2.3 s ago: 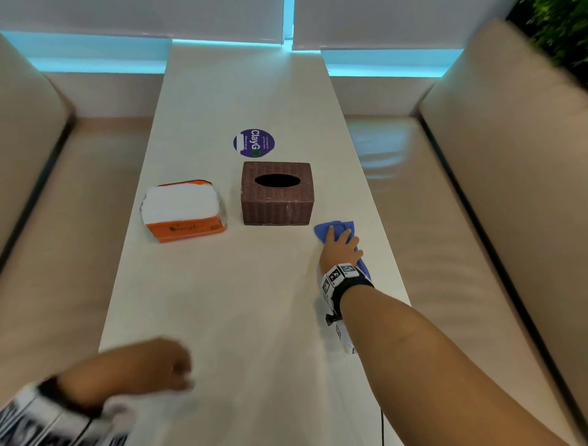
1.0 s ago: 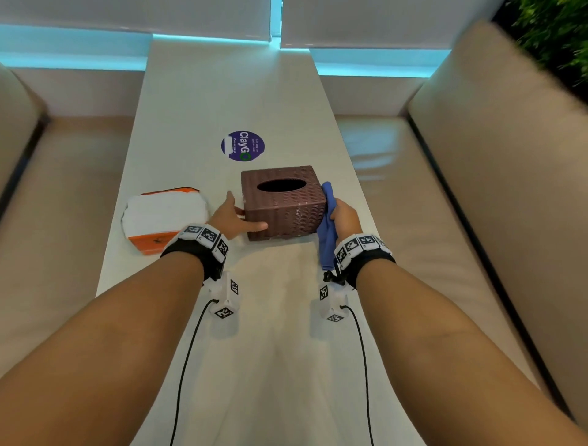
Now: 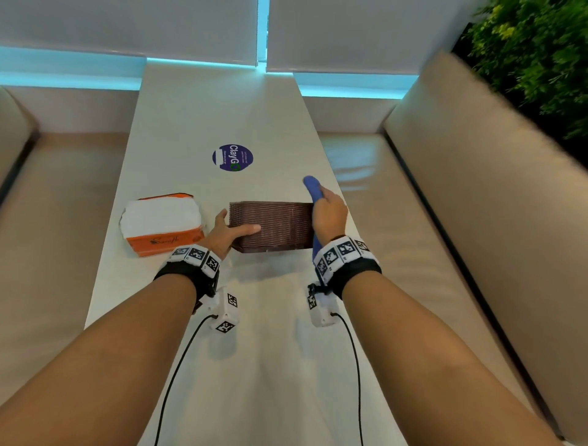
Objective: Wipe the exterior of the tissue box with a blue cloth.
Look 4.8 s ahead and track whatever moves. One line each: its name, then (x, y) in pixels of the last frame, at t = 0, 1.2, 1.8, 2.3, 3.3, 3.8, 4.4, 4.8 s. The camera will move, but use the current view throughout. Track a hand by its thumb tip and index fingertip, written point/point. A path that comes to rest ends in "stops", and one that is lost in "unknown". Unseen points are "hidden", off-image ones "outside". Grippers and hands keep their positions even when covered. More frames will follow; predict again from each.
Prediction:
brown woven tissue box: (272, 226) (255, 223) (257, 219) (260, 219) (247, 216) (258, 223) (273, 211) (269, 221)
blue cloth: (314, 207) (273, 227) (279, 221) (286, 219) (267, 213) (293, 223) (315, 223) (293, 224)
flat brown tissue box lid: hidden hidden hidden hidden hidden (254, 247) (269, 240) (257, 251)
left hand: (256, 230)/(226, 213) (250, 219)/(247, 218) (256, 209)/(254, 215) (256, 204)/(245, 219) (255, 199)/(247, 220) (242, 211)/(246, 224) (237, 212)/(248, 218) (268, 200)/(268, 223)
right hand: (305, 185)/(296, 196) (276, 198)/(271, 198) (286, 199)/(297, 182) (298, 202)/(314, 192) (264, 198)/(278, 180) (293, 197)/(282, 204) (312, 179)/(306, 195) (296, 194)/(318, 184)

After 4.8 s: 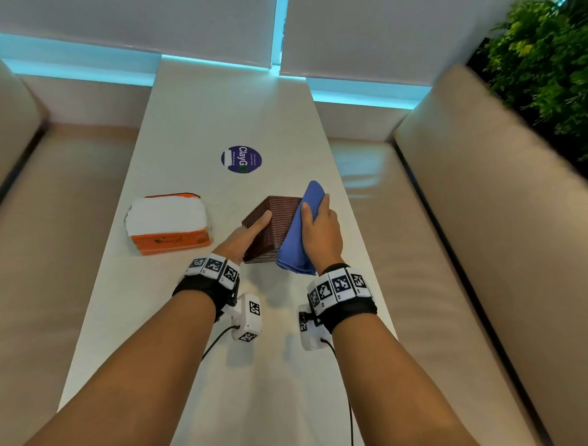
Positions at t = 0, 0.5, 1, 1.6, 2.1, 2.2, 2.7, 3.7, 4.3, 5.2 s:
brown woven tissue box: (275, 227) (266, 230) (266, 226) (275, 224) (280, 225) (277, 223) (282, 229) (269, 241) (308, 237) (278, 233)
blue cloth: (300, 233) (292, 229) (289, 222) (304, 231) (315, 254) (316, 254) (317, 244) (295, 238) (270, 233) (318, 263)
flat brown tissue box lid: (262, 257) hidden hidden (264, 254) (277, 256) (277, 256) hidden hidden hidden (269, 263)
left hand: (277, 207)/(275, 229) (275, 219)/(276, 224) (273, 211)/(269, 223) (264, 213)/(270, 226) (258, 214)/(273, 222) (252, 214)/(276, 220) (255, 212)/(263, 219) (260, 225)/(262, 244) (259, 229)/(262, 244) (244, 220)/(260, 234)
right hand: (305, 202)/(327, 193) (283, 212)/(297, 185) (284, 208)/(288, 183) (313, 205)/(305, 207) (316, 226)/(304, 237) (316, 228)/(306, 239) (334, 219)/(327, 222) (299, 220)/(308, 200) (264, 230)/(269, 202) (316, 235)/(304, 239)

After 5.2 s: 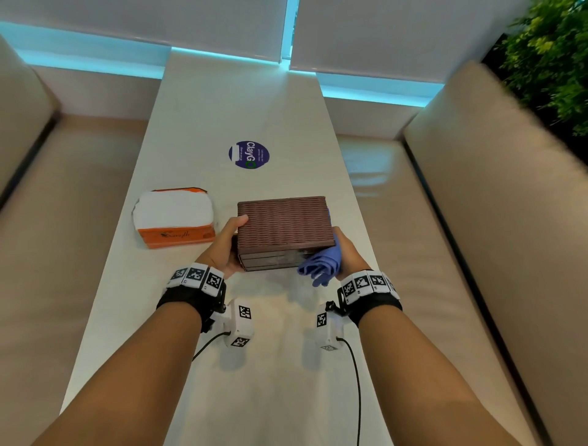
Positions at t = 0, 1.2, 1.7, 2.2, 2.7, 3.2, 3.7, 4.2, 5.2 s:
brown woven tissue box: (285, 230) (278, 231) (283, 227) (281, 228) (285, 228) (291, 228) (287, 234) (287, 240) (281, 246)
blue cloth: (323, 261) (301, 232) (309, 235) (303, 232) (313, 239) (318, 240) (330, 249) (338, 239) (307, 231)
left hand: (250, 216)/(267, 231) (284, 219)/(273, 225) (282, 213)/(267, 221) (285, 217)/(270, 218) (285, 216)/(255, 221) (279, 217)/(251, 220) (271, 227)/(246, 209) (266, 256)/(276, 224) (276, 268)/(247, 206)
right hand: (322, 233)/(310, 237) (305, 214)/(317, 191) (318, 209)/(327, 192) (309, 212)/(321, 189) (328, 209)/(323, 214) (341, 213)/(335, 218) (335, 219)/(321, 226) (335, 216)/(321, 222) (293, 208)/(286, 201)

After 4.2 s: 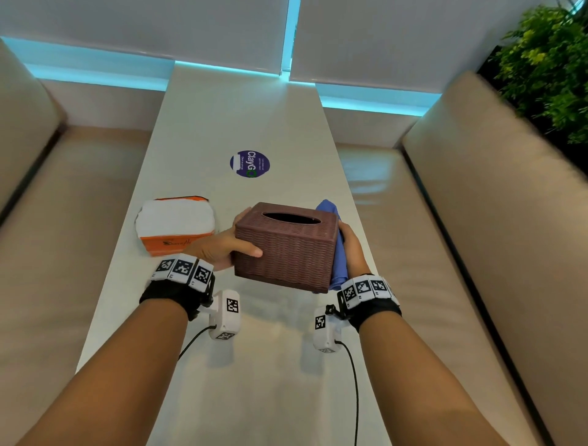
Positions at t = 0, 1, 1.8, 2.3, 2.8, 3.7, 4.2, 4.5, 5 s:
brown woven tissue box: (287, 247) (281, 254) (270, 255) (275, 254) (274, 253) (279, 248) (275, 249) (277, 248) (290, 249)
blue cloth: (337, 246) (306, 238) (279, 252) (280, 261) (282, 259) (301, 261) (302, 261) (299, 273) (264, 288)
left hand: (266, 263)/(277, 231) (276, 275)/(247, 214) (272, 273)/(262, 219) (269, 275)/(267, 226) (271, 274)/(268, 220) (274, 274)/(267, 210) (267, 277)/(262, 216) (268, 275)/(260, 213) (271, 274)/(263, 217)
right hand: (334, 223)/(321, 229) (293, 216)/(286, 209) (264, 225)/(262, 207) (265, 233)/(255, 221) (273, 235)/(262, 224) (312, 227)/(310, 232) (313, 229)/(307, 232) (314, 244)/(312, 236) (273, 266)/(258, 247)

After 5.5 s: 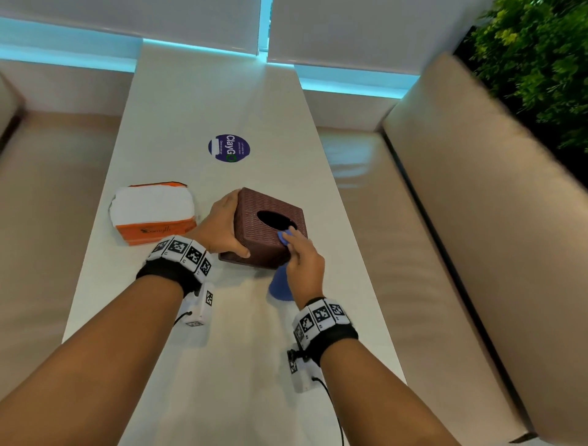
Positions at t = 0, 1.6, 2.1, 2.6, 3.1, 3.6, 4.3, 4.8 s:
brown woven tissue box: (266, 229) (263, 226) (276, 210) (275, 245) (261, 247) (259, 246) (256, 241) (252, 242)
blue cloth: (282, 274) (297, 267) (321, 250) (309, 251) (299, 252) (286, 235) (270, 231) (279, 234)
flat brown tissue box lid: hidden (259, 254) (271, 237) (276, 250) (262, 231) (259, 229) (262, 224) (264, 225)
left hand: (256, 255)/(248, 195) (244, 222)/(241, 226) (265, 214)/(249, 174) (250, 284)/(263, 200) (251, 269)/(227, 199) (248, 266)/(236, 203) (250, 256)/(247, 199) (246, 258)/(248, 215)
right hand: (294, 251)/(280, 234) (296, 219)/(287, 219) (313, 202)/(300, 220) unknown

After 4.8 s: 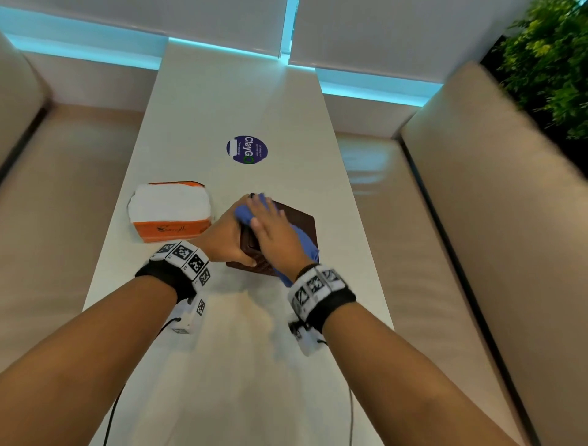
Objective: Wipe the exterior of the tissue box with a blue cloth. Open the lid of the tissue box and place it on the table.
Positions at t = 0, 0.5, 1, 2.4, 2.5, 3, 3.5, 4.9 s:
brown woven tissue box: (266, 246) (256, 251) (245, 245) (251, 227) (252, 225) (250, 216) (234, 229) (256, 226)
blue cloth: (296, 241) (305, 246) (291, 247) (319, 259) (317, 258) (323, 257) stops
flat brown tissue box lid: (279, 230) (260, 239) (258, 236) (260, 219) (260, 217) (259, 209) (251, 204) hidden
left hand: (260, 262)/(264, 219) (251, 276)/(241, 209) (249, 271)/(236, 207) (243, 256)/(233, 197) (242, 255)/(231, 196) (240, 245)/(231, 188) (243, 247)/(225, 187) unknown
right hand: (255, 218)/(250, 199) (272, 228)/(275, 213) (284, 226)/(288, 210) (306, 232)/(320, 223) (301, 241)/(318, 226) (316, 218)/(324, 212) (229, 237)/(220, 183) unknown

